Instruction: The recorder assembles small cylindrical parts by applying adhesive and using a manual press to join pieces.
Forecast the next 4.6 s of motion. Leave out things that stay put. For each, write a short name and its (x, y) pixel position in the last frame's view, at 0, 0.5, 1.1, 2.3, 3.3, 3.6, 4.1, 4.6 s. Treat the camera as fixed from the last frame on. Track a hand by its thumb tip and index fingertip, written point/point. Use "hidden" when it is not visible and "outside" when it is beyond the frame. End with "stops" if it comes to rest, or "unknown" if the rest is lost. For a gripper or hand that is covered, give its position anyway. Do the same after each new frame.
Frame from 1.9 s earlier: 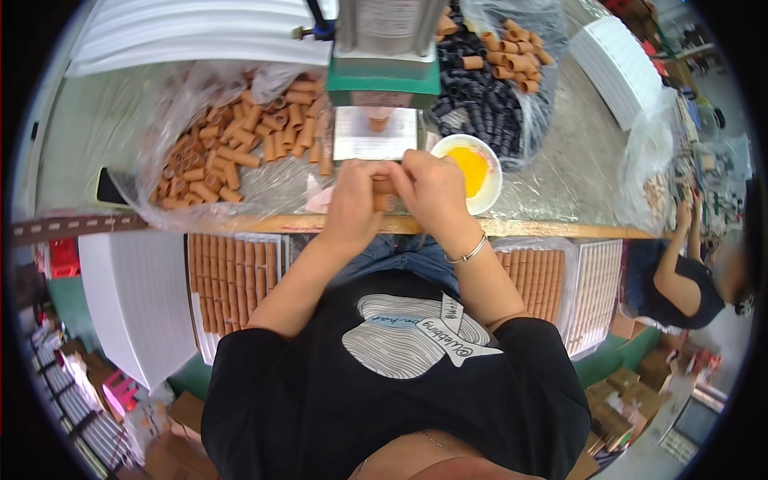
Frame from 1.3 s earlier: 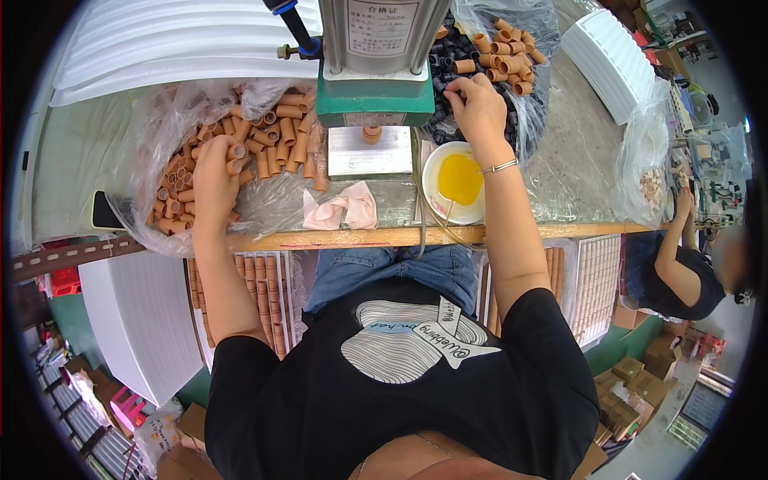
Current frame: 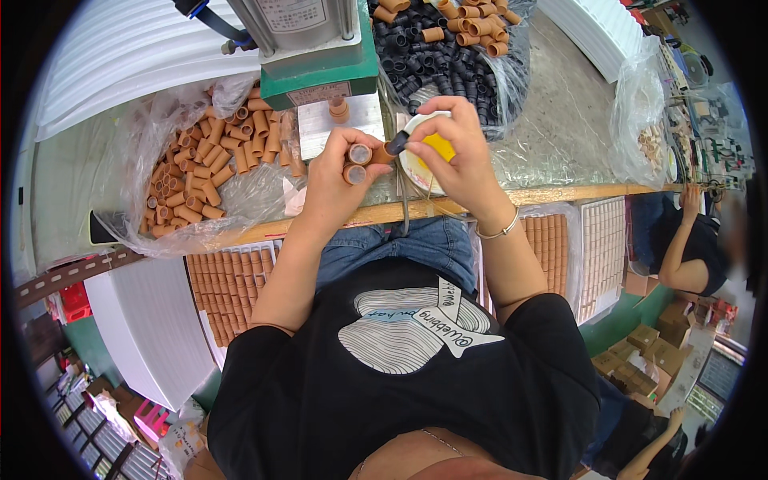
pair of tan tubes: (356, 164) (336, 160) (346, 157) (291, 161) (363, 194) (350, 190) (313, 193) (310, 214)
tan tube: (382, 155) (362, 150) (370, 143) (331, 155) (395, 194) (377, 183) (330, 188) (324, 215)
black plastic insert: (397, 143) (368, 138) hidden hidden hidden hidden hidden hidden
short tan cap: (432, 35) (438, 35) (387, 133) hidden hidden hidden hidden hidden
left hand: (388, 168)/(368, 145) (364, 163)/(345, 143) (364, 162)/(350, 142) (320, 164)/(307, 144) (389, 207)/(396, 179) (365, 196)/(379, 169) (318, 202)/(334, 171) (314, 230)/(330, 204)
right hand: (416, 148)/(421, 140) (449, 40)/(445, 30) (384, 150)/(387, 129) (359, 143)/(369, 105) (439, 166)/(439, 185) (466, 171)/(460, 189) (485, 164)/(479, 179) (538, 162)/(526, 170)

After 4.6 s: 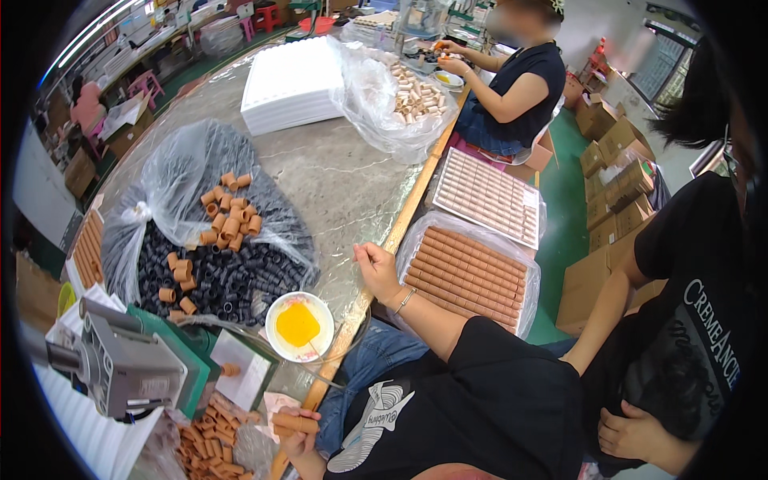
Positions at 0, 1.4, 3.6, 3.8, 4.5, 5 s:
pair of tan tubes: (288, 430) outside hidden hidden hidden hidden
tan tube: (295, 422) outside hidden hidden hidden hidden
black plastic insert: hidden hidden hidden hidden (300, 298) (286, 318)
left hand: (299, 436)/(292, 413) outside outside outside (227, 478)/(210, 478) (259, 380)/(267, 362)
right hand: (355, 249)/(358, 261) (347, 232)/(358, 243) (341, 252)/(349, 258) (334, 267)/(332, 264) (308, 295)/(304, 290) (296, 320)/(290, 316)

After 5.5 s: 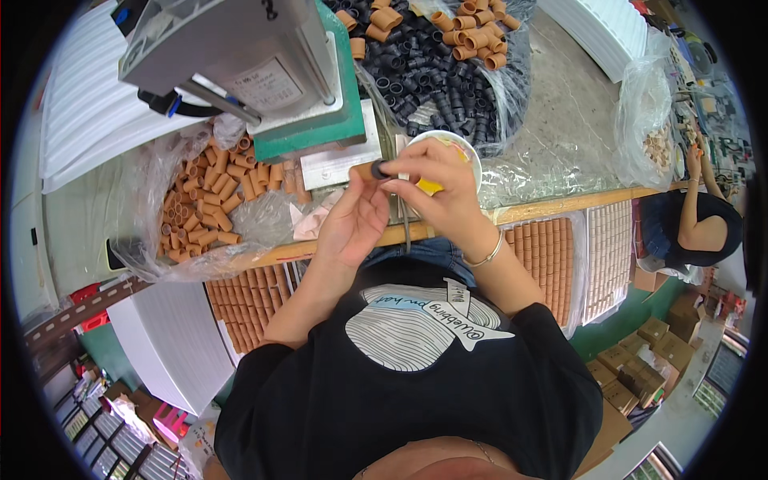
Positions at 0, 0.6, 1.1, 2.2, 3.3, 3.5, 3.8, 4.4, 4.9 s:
tan tube: (362, 172) (318, 170) (353, 174) (369, 200) (253, 213) (311, 205) (351, 225) (324, 210) (301, 197)
black plastic insert: (380, 169) (344, 166) hidden hidden hidden hidden hidden hidden hidden
short tan cap: (356, 48) (392, 64) (377, 175) hidden hidden hidden hidden hidden hidden
tan tube: hidden hidden hidden hidden hidden (340, 189) (362, 182) (324, 180) (319, 170)
black plastic insert: hidden hidden hidden hidden (445, 151) (441, 157) (408, 178) (340, 182) (346, 171)
short tan cap: hidden hidden hidden hidden hidden hidden hidden (386, 19) (377, 166)
left hand: (348, 174)/(364, 164) (310, 176)/(309, 165) (355, 179)/(338, 163) (383, 208)/(354, 190) (285, 209)/(274, 190) (343, 204)/(337, 177) (344, 182)/(365, 170) (313, 187)/(334, 172) (318, 176)/(301, 160)
right hand: (396, 174)/(394, 161) (392, 75)/(398, 62) (376, 190)/(376, 166) (373, 195)/(383, 183) (457, 158)/(456, 155) (452, 164)/(450, 163) (420, 186)/(427, 180) (389, 51)/(405, 40) (384, 175)/(388, 146)

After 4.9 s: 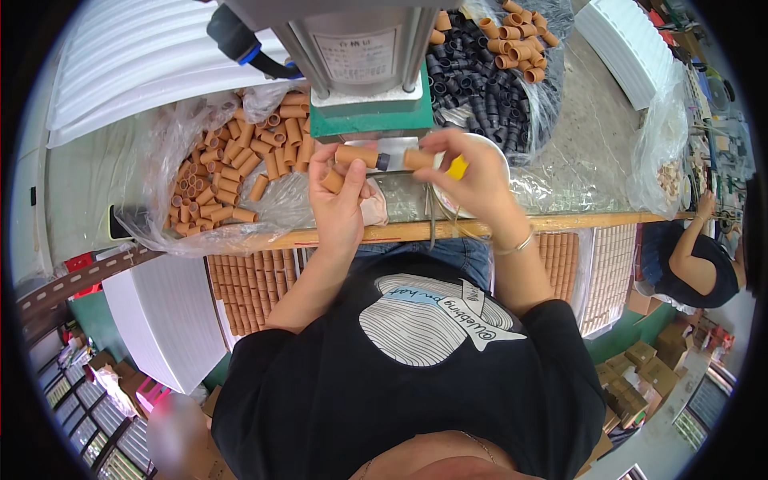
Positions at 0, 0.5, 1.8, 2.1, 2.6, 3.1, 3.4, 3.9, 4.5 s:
tan tube: (332, 181) (343, 168) (347, 203) (242, 200) (260, 200) (379, 210) (389, 210) (366, 216) (339, 224)
tan tube: (355, 156) (415, 152) (368, 186) (250, 186) (271, 188) (399, 207) (405, 197) (383, 205) (356, 215)
tan tube: hidden hidden hidden hidden (287, 184) (404, 180) (405, 171) (379, 177) (348, 184)
black plastic insert: hidden hidden hidden hidden hidden (467, 156) (445, 172) (393, 183) (337, 197)
left hand: (355, 162)/(337, 143) (376, 160)/(353, 133) (378, 197)/(369, 168) (270, 187)/(260, 174) (289, 197)/(281, 176) (386, 181)/(405, 164) (387, 168)/(400, 166) (287, 155)/(298, 148) (331, 188)/(349, 172)
right hand: (421, 170)/(429, 142) (405, 173)/(407, 148) (430, 142)/(439, 134) (449, 95)/(451, 89) (450, 94)/(452, 89) (475, 166)/(473, 161) (456, 184)/(458, 175) (338, 180)/(342, 180) (532, 112)/(537, 111)

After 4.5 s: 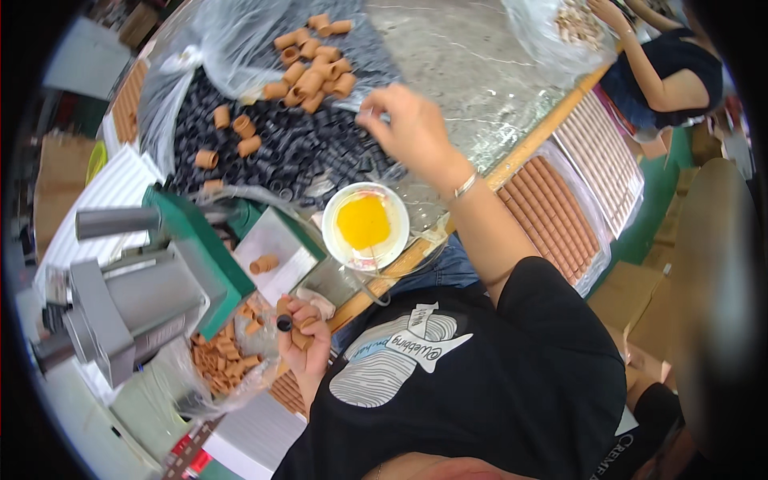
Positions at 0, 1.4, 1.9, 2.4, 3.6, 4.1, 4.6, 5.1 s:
tan tube: (300, 340) (267, 292) (265, 332) (331, 337) hidden hidden hidden hidden
tan tube: (307, 324) hidden (263, 317) hidden hidden hidden hidden hidden
tan tube: (284, 308) (296, 252) (275, 305) hidden hidden hidden hidden hidden
left hand: (274, 322)/(279, 299) (286, 270)/(267, 269) (285, 315)/(258, 306) (326, 322)/(298, 326) (345, 426)/(342, 427) (350, 434)/(347, 432) (318, 433)/(315, 439) (262, 331)/(249, 320)
right hand: (360, 123)/(363, 118) (303, 266)/(293, 253) (294, 270)/(277, 244) (310, 308)/(326, 297) (350, 365)/(338, 362) (355, 361)/(343, 351) (358, 145)/(358, 138) (386, 111)/(387, 101)

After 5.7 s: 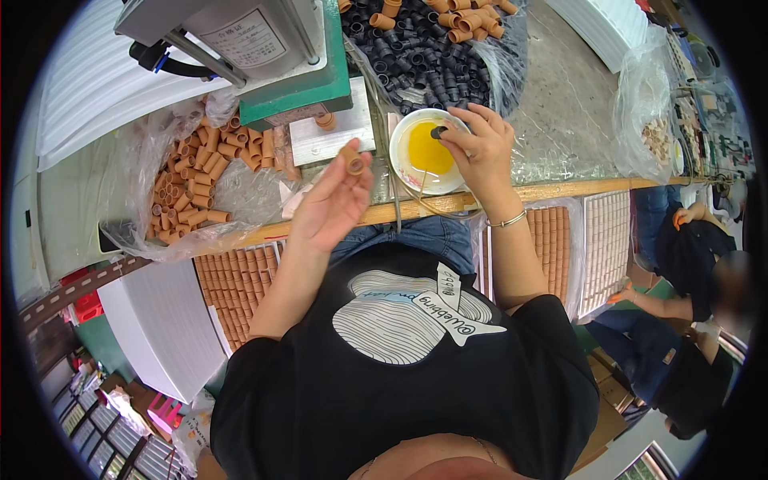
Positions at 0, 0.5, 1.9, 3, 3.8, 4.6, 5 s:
tan tube: (352, 160) (374, 147) (364, 144) (358, 186) (226, 210) (327, 182) (343, 183)
black plastic insert: (439, 132) (392, 143) hidden hidden hidden hidden hidden
tan tube: hidden hidden hidden hidden (242, 200) (342, 158) (353, 157)
black plastic insert: hidden hidden hidden hidden (436, 106) (384, 162) (370, 153)
left hand: (331, 160)/(352, 144) (361, 147)/(375, 138) (337, 150)/(322, 128) (364, 195)/(344, 170) (247, 207)/(244, 193) (323, 159)/(335, 146) (339, 160)/(353, 155)
right hand: (449, 140)/(448, 137) (401, 158)/(406, 148) (366, 163)/(364, 132) (372, 169)/(375, 161) (441, 110)/(446, 106) (387, 172)/(389, 161) (379, 168)/(378, 157)

